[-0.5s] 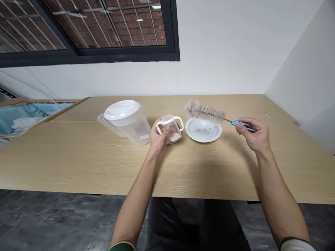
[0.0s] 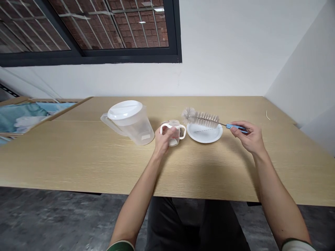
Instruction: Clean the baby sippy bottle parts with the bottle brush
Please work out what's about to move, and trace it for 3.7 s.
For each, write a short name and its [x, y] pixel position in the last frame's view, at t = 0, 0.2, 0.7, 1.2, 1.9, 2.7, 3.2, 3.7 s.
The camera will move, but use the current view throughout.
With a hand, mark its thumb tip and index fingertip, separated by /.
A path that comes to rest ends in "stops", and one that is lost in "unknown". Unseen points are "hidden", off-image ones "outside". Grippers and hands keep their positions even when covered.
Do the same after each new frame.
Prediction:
bottle brush with blue handle: [218, 123] [218, 126] [216, 135] [217, 139] [213, 141] [212, 141] [223, 129] [241, 113]
clear sippy bottle with white handles: [173, 133] [173, 134] [177, 140] [179, 141] [181, 143] [181, 142] [173, 137] [173, 134]
left hand: [175, 127]/[172, 124] [183, 139]/[178, 127] [185, 145]/[183, 131] [187, 147]/[186, 135] [188, 148]/[189, 139] [188, 149]/[189, 138] [180, 141]/[177, 130] [180, 133]/[175, 124]
right hand: [230, 128]/[229, 125] [230, 131]/[229, 128] [227, 137]/[226, 136] [229, 142]/[225, 140] [225, 139]/[225, 145] [224, 138]/[226, 146] [237, 131]/[234, 132] [247, 117]/[245, 120]

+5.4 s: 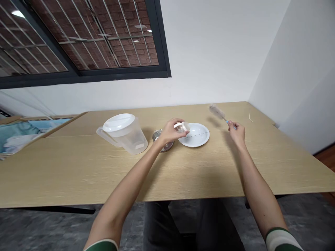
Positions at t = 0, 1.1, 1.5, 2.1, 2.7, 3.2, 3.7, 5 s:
bottle brush with blue handle: [224, 118] [212, 129] [215, 139] stops
clear sippy bottle with white handles: [182, 128] [176, 154] stops
left hand: [188, 132]/[184, 123] [179, 157]/[174, 145] [178, 157]/[172, 144] [146, 136]/[151, 143] [159, 134]/[158, 137] [162, 131]/[163, 131] [161, 132]/[162, 131] [162, 131]/[160, 132]
right hand: [229, 120]/[227, 125] [216, 132]/[217, 133] [216, 147]/[217, 147] [214, 133]/[218, 141] [213, 131]/[218, 139] stops

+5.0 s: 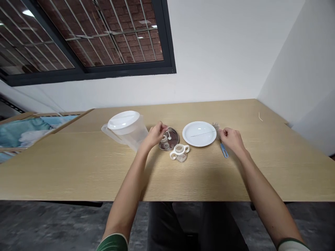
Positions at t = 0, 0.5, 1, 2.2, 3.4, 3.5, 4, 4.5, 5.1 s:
weighted straw with clear disc: [169, 132] [171, 132] [177, 143] [179, 149] stops
clear silicone nipple: hidden hidden hidden hidden [173, 132] [179, 131] [199, 137] [205, 132] [205, 132]
left hand: [167, 129]/[165, 130] [169, 133]/[164, 125] [178, 146]/[176, 137] [177, 148]/[178, 139] [173, 135]/[171, 127] [181, 136]/[179, 127] [201, 144]/[199, 128] [167, 136]/[162, 133] [168, 138]/[165, 133]
right hand: [220, 130]/[223, 137] [220, 130]/[223, 138] [219, 131]/[223, 138] [218, 131]/[224, 138] [211, 133]/[212, 135] [206, 138]/[206, 133] [203, 143]/[198, 139] [209, 135]/[206, 131] [210, 135]/[207, 131]

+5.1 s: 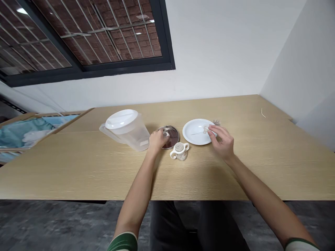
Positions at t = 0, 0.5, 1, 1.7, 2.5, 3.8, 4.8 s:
clear silicone nipple: [206, 130] [195, 130] [170, 126] [170, 128] [173, 130] stops
white screw collar ring: [166, 135] [172, 127] [169, 130] [168, 129] [170, 130] stops
left hand: [168, 136]/[164, 131] [171, 130]/[172, 123] [173, 136]/[171, 124] [174, 134]/[168, 123] [176, 134]/[169, 126] stops
right hand: [211, 133]/[208, 129] [200, 132]/[198, 129] [174, 128]/[172, 124] [172, 128]/[174, 127] [171, 130]/[173, 127] [176, 121]/[174, 128] [173, 134]/[172, 126]

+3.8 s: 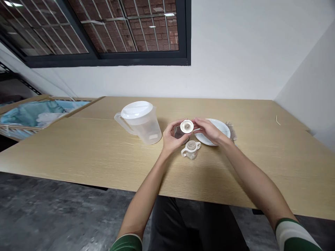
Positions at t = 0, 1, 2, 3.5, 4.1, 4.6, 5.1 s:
clear silicone nipple: [187, 126] [187, 127] [193, 141] hidden hidden hidden hidden
white screw collar ring: [187, 126] [188, 127] [193, 142] stops
left hand: [192, 134]/[183, 122] [191, 132]/[184, 124] [195, 157]/[194, 139] [193, 153]/[192, 138] [195, 154]/[191, 136] [196, 150]/[189, 133] [196, 150]/[188, 134]
right hand: [193, 118]/[189, 124] [189, 130]/[187, 122] [191, 146]/[189, 143] [197, 147]/[188, 146] [183, 149]/[191, 145] [187, 148]/[192, 147] [194, 144]/[190, 140]

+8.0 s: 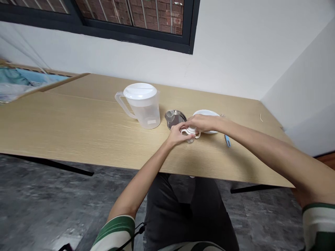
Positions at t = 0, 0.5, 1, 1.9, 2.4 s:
right hand: [196, 131]/[185, 131] [186, 133]/[192, 131] [184, 122]/[190, 123] [194, 135]/[190, 131] [185, 130]/[193, 126]

